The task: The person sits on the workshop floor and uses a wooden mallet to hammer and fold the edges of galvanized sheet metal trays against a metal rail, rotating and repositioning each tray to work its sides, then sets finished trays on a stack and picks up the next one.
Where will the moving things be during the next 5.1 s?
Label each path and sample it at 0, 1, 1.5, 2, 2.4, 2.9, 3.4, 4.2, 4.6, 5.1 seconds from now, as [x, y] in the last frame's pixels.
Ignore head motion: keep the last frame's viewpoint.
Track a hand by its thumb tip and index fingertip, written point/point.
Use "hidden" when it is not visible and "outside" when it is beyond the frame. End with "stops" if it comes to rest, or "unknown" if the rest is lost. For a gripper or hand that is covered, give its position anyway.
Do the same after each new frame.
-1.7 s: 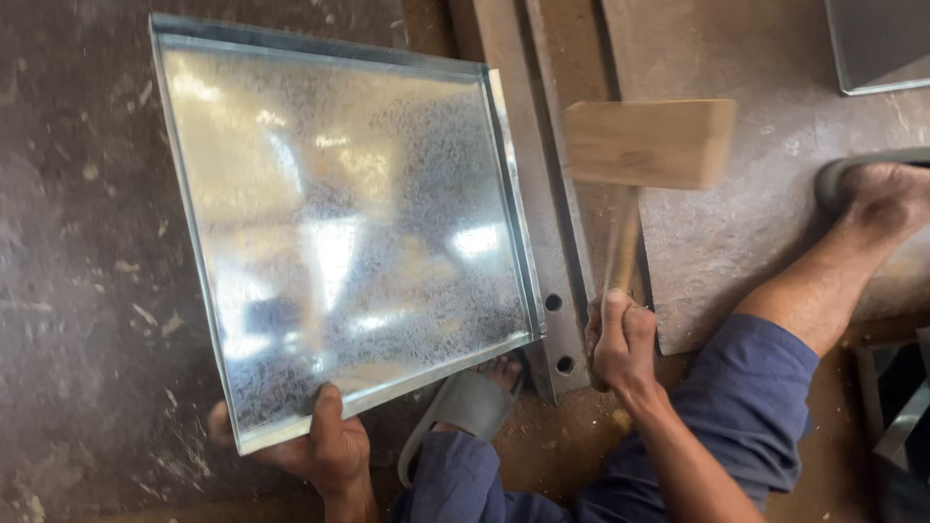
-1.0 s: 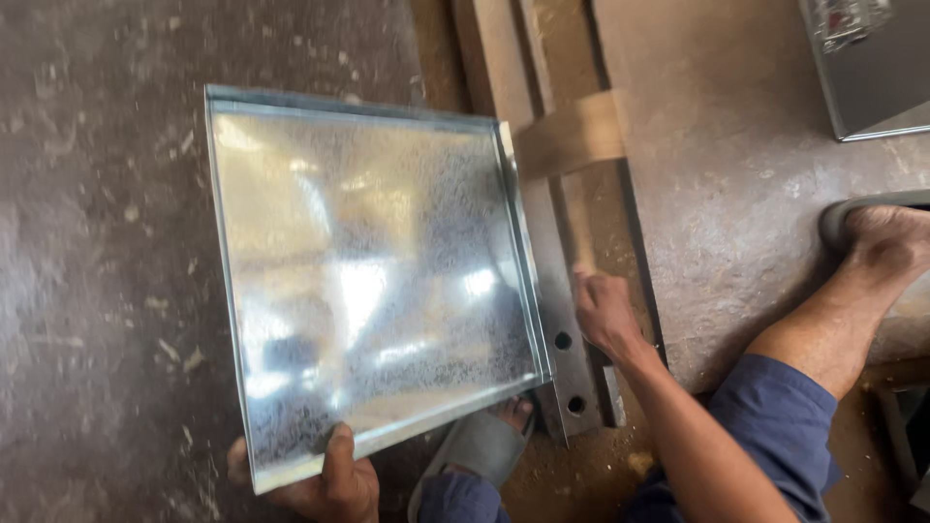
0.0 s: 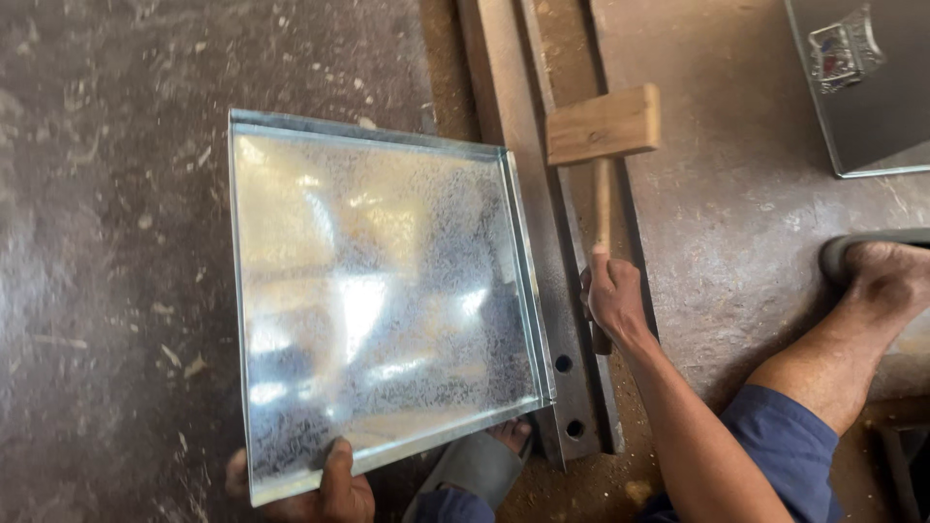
square galvanized metal tray: [387, 296] [374, 296] [415, 285] [408, 292] [406, 294] [409, 294] stops
wooden mallet: [603, 157] [606, 308] [585, 272] [623, 387] [600, 403] [762, 436] [619, 410] [620, 338] [586, 218] [610, 159]
left hand: [332, 449]/[334, 440] [333, 452]/[268, 422] [413, 409]/[420, 412] [540, 289]/[546, 274] [535, 289]/[539, 283] [535, 288]/[537, 285] [531, 291]/[533, 287] [535, 258]/[507, 220] stops
right hand: [595, 246]/[587, 290] [596, 402]/[604, 443] [539, 367]/[557, 373] [606, 482]/[617, 512] [626, 510]/outside outside [637, 519]/outside [631, 418]/[624, 457] [595, 284]/[589, 321] [601, 266]/[592, 305]

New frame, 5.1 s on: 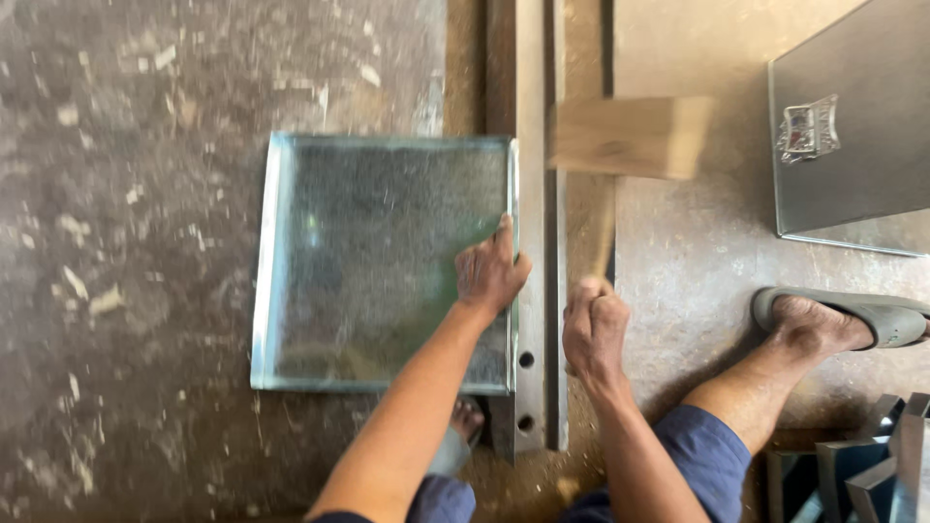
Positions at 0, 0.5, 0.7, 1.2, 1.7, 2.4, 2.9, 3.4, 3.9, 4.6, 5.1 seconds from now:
wooden mallet: [618, 174] [639, 173] [671, 177] [571, 181] [700, 190] [671, 263] [603, 312] [615, 357] [608, 344] [618, 390] [591, 398]
left hand: [519, 252]/[503, 213] [518, 254]/[502, 217] [519, 253]/[503, 213] [516, 253]/[501, 213] [529, 280]/[496, 228] [517, 303]/[499, 252] [480, 280]/[486, 248] [478, 280]/[487, 249] [490, 277]/[490, 243] [494, 280]/[501, 249] [493, 281]/[503, 251]
right hand: [587, 274]/[569, 310] [591, 266]/[575, 288] [602, 263]/[577, 286] [569, 261]/[561, 292] [643, 295]/[610, 321] [601, 350]/[575, 376] [563, 400]/[560, 420] [583, 439]/[567, 470] [592, 431]/[574, 459] [590, 470]/[570, 500] [586, 483]/[569, 513]

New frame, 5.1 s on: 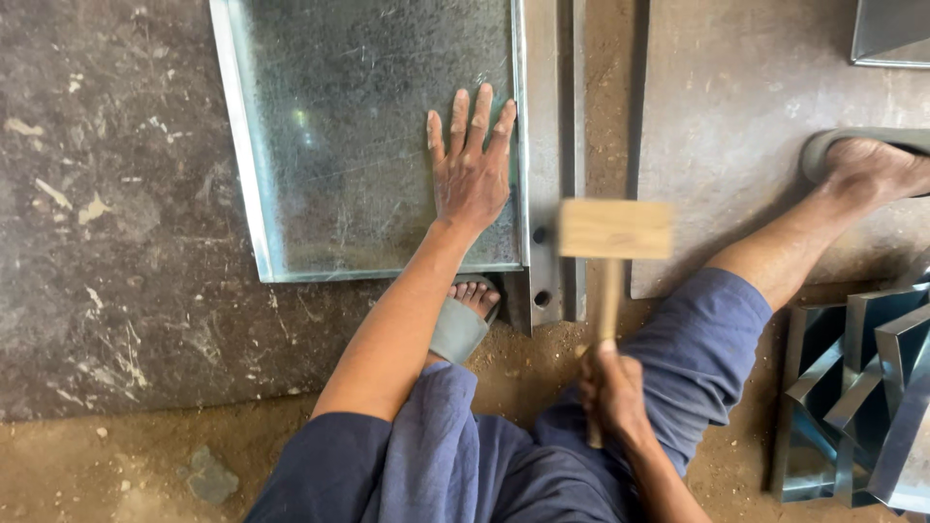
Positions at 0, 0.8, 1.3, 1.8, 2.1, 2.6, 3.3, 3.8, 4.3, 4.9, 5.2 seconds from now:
square galvanized metal tray: [376, 121] [380, 122] [379, 126] [378, 123] [379, 126] [380, 128] [377, 136] [460, 117] [436, 101] [414, 86] [360, 94]
wooden mallet: [613, 261] [716, 193] [649, 129] [596, 94] [587, 67] [719, 15] [664, 138] [702, 181] [700, 184] [669, 167] [669, 167]
left hand: [501, 144]/[511, 106] [497, 145]/[507, 102] [497, 144]/[507, 100] [498, 139]/[504, 96] [497, 143]/[504, 98] [498, 140]/[503, 97] [530, 140]/[497, 88] [534, 226]/[564, 165] unknown
right hand: [605, 343]/[587, 370] [633, 267]/[604, 286] [610, 230]/[594, 253] [613, 188]/[592, 219] [604, 166]/[589, 196] [614, 132]/[604, 156] [625, 209]/[612, 234] [624, 307]/[627, 326] [643, 252]/[636, 260] [557, 155]/[562, 186] [534, 175]/[539, 198]

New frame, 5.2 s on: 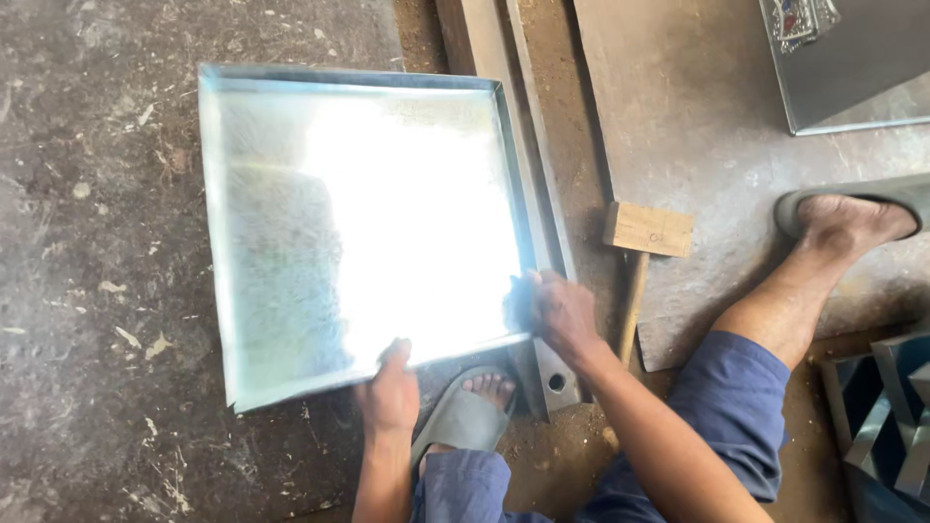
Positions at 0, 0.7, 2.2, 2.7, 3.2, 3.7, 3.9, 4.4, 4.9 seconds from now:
square galvanized metal tray: [366, 232] [348, 236] [324, 279] [328, 267] [320, 274] [319, 272] [319, 274] [362, 265] [424, 251]
wooden mallet: [644, 254] [644, 254] [570, 363] [567, 288] [674, 368] [552, 336] [699, 378] [569, 254] [565, 242]
left hand: [411, 348]/[406, 334] [519, 336]/[509, 294] [510, 349]/[508, 358] [509, 344]/[506, 346] [504, 342]/[501, 344] [508, 343]/[508, 344] [506, 343]/[506, 341] [519, 378]/[516, 363] [533, 234]/[526, 216]
right hand: [524, 277]/[533, 295] [516, 276]/[531, 304] [586, 435]/[579, 454] [579, 393]/[577, 420] [604, 436]/[594, 463] [592, 425]/[589, 456] [605, 431]/[596, 458] [530, 347]/[537, 356] [520, 329]/[536, 339]

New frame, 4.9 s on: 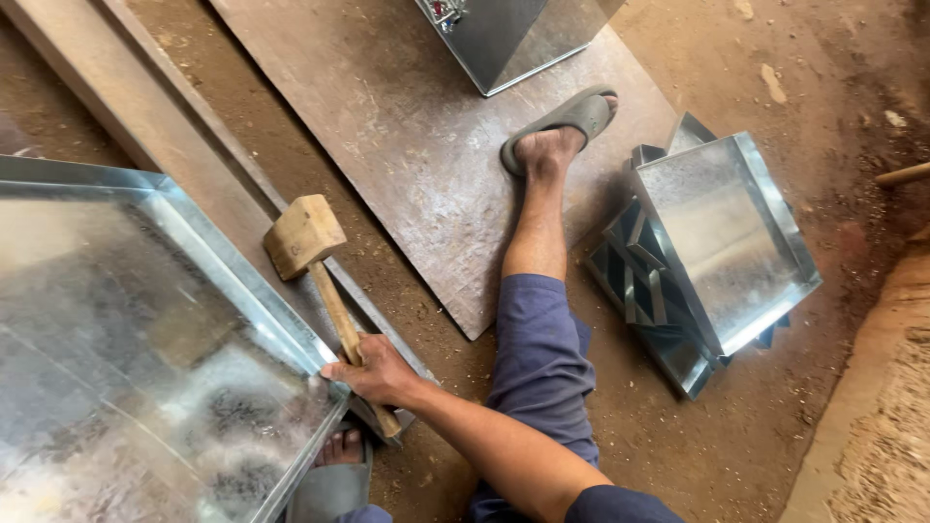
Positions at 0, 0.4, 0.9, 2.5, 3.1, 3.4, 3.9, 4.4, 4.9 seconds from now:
square galvanized metal tray: [138, 356] [78, 385] [92, 391] [56, 415] [13, 435] [24, 434] [51, 433] outside [2, 446]
wooden mallet: [317, 266] [310, 259] [321, 265] [323, 288] [358, 130] [308, 123] [256, 183] [307, 264] [422, 214]
left hand: [244, 282]/[229, 268] outside outside outside outside outside outside outside outside
right hand: [325, 368]/[350, 367] [320, 362]/[338, 365] [325, 366]/[345, 373] [381, 350]/[403, 376] [334, 265]/[343, 302] [324, 251]/[335, 293] [316, 261]/[341, 305] [323, 375]/[359, 379] [365, 337]/[373, 358]

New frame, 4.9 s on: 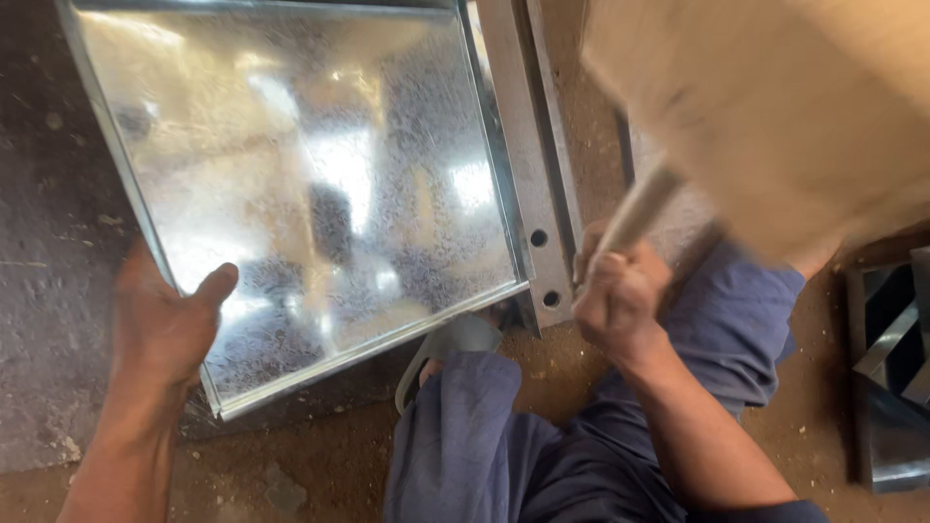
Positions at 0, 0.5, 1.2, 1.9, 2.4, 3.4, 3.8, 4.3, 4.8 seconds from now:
square galvanized metal tray: [308, 189] [314, 185] [306, 179] [318, 171] [331, 177] [344, 184] [347, 182] [356, 174] [356, 165]
wooden mallet: [741, 131] [558, 166] [565, 249] [592, 302] [636, 247] [530, 85] [587, 19] [535, 13] outside
left hand: [236, 272]/[202, 225] [232, 267]/[200, 224] [238, 263]/[216, 229] [248, 259]/[232, 234] [252, 254]/[229, 225] [253, 247]/[228, 215] [256, 246]/[235, 216] [262, 240]/[238, 209] [262, 235]/[236, 204]
right hand: [592, 240]/[583, 262] [582, 281]/[581, 295] [592, 346]/[587, 364] [592, 376]/[588, 394] [595, 324]/[587, 346] [563, 186]/[563, 224] [573, 150]/[567, 193] [555, 122]/[560, 167] [558, 100]/[561, 154]

